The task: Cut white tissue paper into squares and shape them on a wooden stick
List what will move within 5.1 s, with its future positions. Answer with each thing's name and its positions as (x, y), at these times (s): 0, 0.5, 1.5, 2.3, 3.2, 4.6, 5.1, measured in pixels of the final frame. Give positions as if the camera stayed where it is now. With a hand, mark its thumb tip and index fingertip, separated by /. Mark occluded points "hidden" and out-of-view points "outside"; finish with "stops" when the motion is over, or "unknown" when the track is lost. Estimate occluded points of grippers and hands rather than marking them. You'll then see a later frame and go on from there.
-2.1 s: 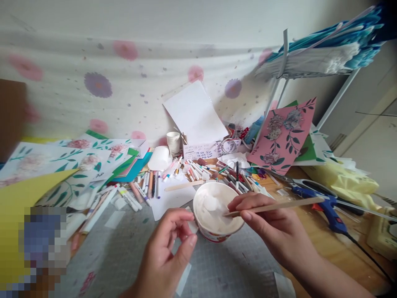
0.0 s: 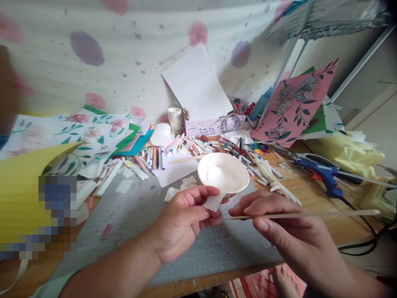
wooden stick: (304, 215) (299, 214) (297, 216) (294, 188) (342, 193) (327, 232) (295, 220)
white tissue square: (213, 202) (221, 224) (220, 219) (194, 187) hidden hidden hidden
white tissue square: (188, 230) (188, 230) (188, 230) (188, 230) (188, 230) (203, 218) (215, 231)
left hand: (216, 212)/(217, 193) (227, 222)/(222, 230) (220, 210)/(232, 231) (192, 180)/(196, 198) (182, 182)/(190, 181) (201, 219)/(199, 224) (219, 234)/(211, 234)
right hand: (252, 220)/(245, 218) (255, 222)/(250, 218) (247, 228)/(243, 230) (248, 197)/(245, 200) (285, 197)/(280, 200) (284, 237)/(278, 235) (250, 232)/(250, 234)

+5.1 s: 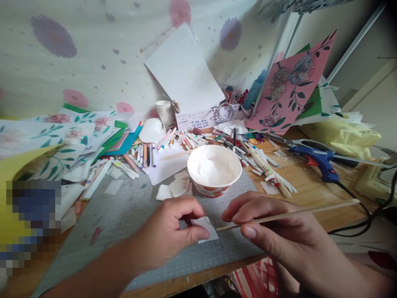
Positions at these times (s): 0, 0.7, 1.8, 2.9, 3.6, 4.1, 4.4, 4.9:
wooden stick: (288, 214) (280, 216) (294, 226) (294, 230) (293, 235) stops
white tissue square: (205, 229) (202, 235) (200, 242) (202, 243) (203, 252) stops
left hand: (211, 231)/(202, 231) (205, 235)/(196, 231) (212, 241)/(207, 248) (211, 246)/(201, 247) (213, 257)/(204, 259) (213, 257)/(207, 264) stops
right hand: (241, 229)/(239, 234) (229, 227)/(221, 231) (240, 243)/(235, 242) (237, 249)/(231, 253) (236, 253)/(228, 258) (237, 256)/(230, 265) stops

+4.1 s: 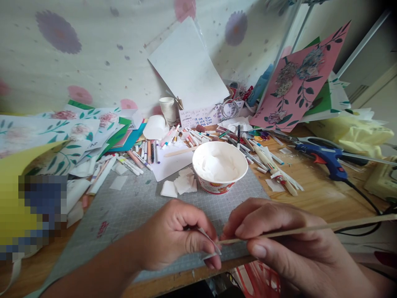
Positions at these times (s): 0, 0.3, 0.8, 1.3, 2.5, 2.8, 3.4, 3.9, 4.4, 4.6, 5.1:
wooden stick: (307, 228) (307, 228) (308, 229) (303, 227) (295, 222) (291, 222) (286, 216) (287, 213) (320, 214) (323, 213) (313, 218)
white tissue square: (211, 246) (212, 246) (211, 244) (207, 238) (208, 233) (208, 231) (213, 229) (214, 227) (247, 228) (246, 227) (235, 247)
thin white tissue layer: hidden hidden hidden hidden hidden hidden hidden hidden (203, 177) (203, 169) hidden
left hand: (220, 251)/(215, 257) (220, 247)/(218, 257) (220, 250)/(215, 256) (221, 243)/(210, 241) (224, 239)/(210, 241) (223, 238)/(211, 239) (211, 229)/(201, 226) (208, 220)/(204, 228) (195, 174)/(193, 182) (195, 165)/(195, 168) (221, 236)/(226, 202)
right hand: (247, 250)/(242, 258) (246, 251)/(241, 256) (247, 250)/(243, 255) (242, 248)/(242, 257) (241, 243)/(239, 254) (240, 244)/(240, 257) (243, 235)/(237, 243) (243, 228)/(238, 239) (277, 227)/(265, 242) (280, 226)/(268, 243) (279, 243)/(274, 254)

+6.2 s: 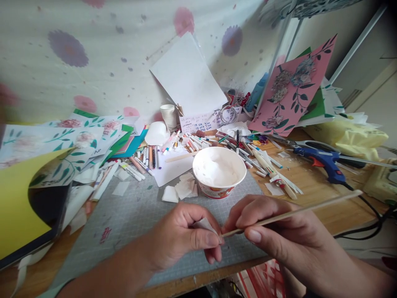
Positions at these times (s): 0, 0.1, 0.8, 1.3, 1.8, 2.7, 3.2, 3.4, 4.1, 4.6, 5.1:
white tissue square: (207, 228) (207, 229) (209, 230) (209, 229) (212, 231) (213, 236) (214, 236) (216, 236) (215, 233) (213, 231) (216, 226)
left hand: (222, 239)/(218, 242) (223, 240)/(219, 243) (223, 241)/(220, 245) (223, 237)/(221, 244) (225, 237)/(228, 246) (224, 236)/(220, 239) (225, 235)/(220, 242) (225, 236)/(223, 245) (223, 228)/(223, 242) (220, 223)/(215, 229) (207, 215)/(195, 226)

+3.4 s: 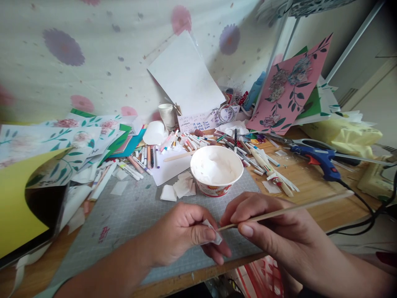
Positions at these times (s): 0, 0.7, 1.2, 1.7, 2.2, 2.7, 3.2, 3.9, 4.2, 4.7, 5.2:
wooden stick: (286, 210) (283, 212) (279, 211) (289, 208) (276, 222) (301, 188) (320, 185) (281, 205) (279, 197) (283, 200) (281, 202)
white tissue square: (212, 233) (212, 230) (209, 228) (212, 223) (210, 217) (228, 198) (243, 199) (211, 223) (205, 217) (207, 220) (209, 223)
thin white tissue layer: hidden hidden hidden hidden hidden (206, 199) (204, 168) hidden hidden hidden hidden
left hand: (221, 233)/(219, 242) (219, 225)/(220, 239) (216, 220)/(211, 226) (204, 213)/(192, 223) (215, 227)/(208, 239) (203, 199)/(196, 215) (198, 162)/(196, 165) (219, 221)/(212, 225) (213, 216)/(211, 226) (218, 224)/(213, 228) (219, 225)/(216, 230)
right hand: (237, 227)/(235, 237) (238, 230)/(237, 241) (235, 229)/(232, 239) (239, 223)/(236, 231) (229, 230)/(220, 239) (255, 196)/(250, 205) (271, 192)/(266, 199) (236, 219)/(232, 227) (240, 215)/(236, 218) (240, 218)/(237, 221) (237, 219)/(233, 223)

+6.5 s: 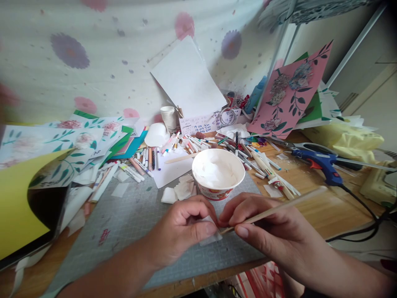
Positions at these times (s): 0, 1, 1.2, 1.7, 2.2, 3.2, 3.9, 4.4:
wooden stick: (274, 210) (274, 205) (268, 207) (283, 180) (269, 160) (304, 169) (326, 176) (310, 216)
white tissue square: (210, 231) (212, 223) (215, 225) (209, 200) (199, 180) (200, 169) hidden hidden
left hand: (219, 227)/(216, 237) (207, 216)/(200, 216) (222, 243)/(211, 236) (195, 198)/(195, 208) (187, 180)/(186, 191) (194, 164)/(198, 168) (195, 163)/(202, 161) (197, 208)/(214, 203)
right hand: (233, 226)/(233, 237) (235, 221)/(232, 229) (232, 221)/(228, 228) (244, 193)/(239, 199) (243, 165)/(240, 169) (263, 175)/(259, 179) (286, 190)/(283, 198) (298, 240)/(300, 246)

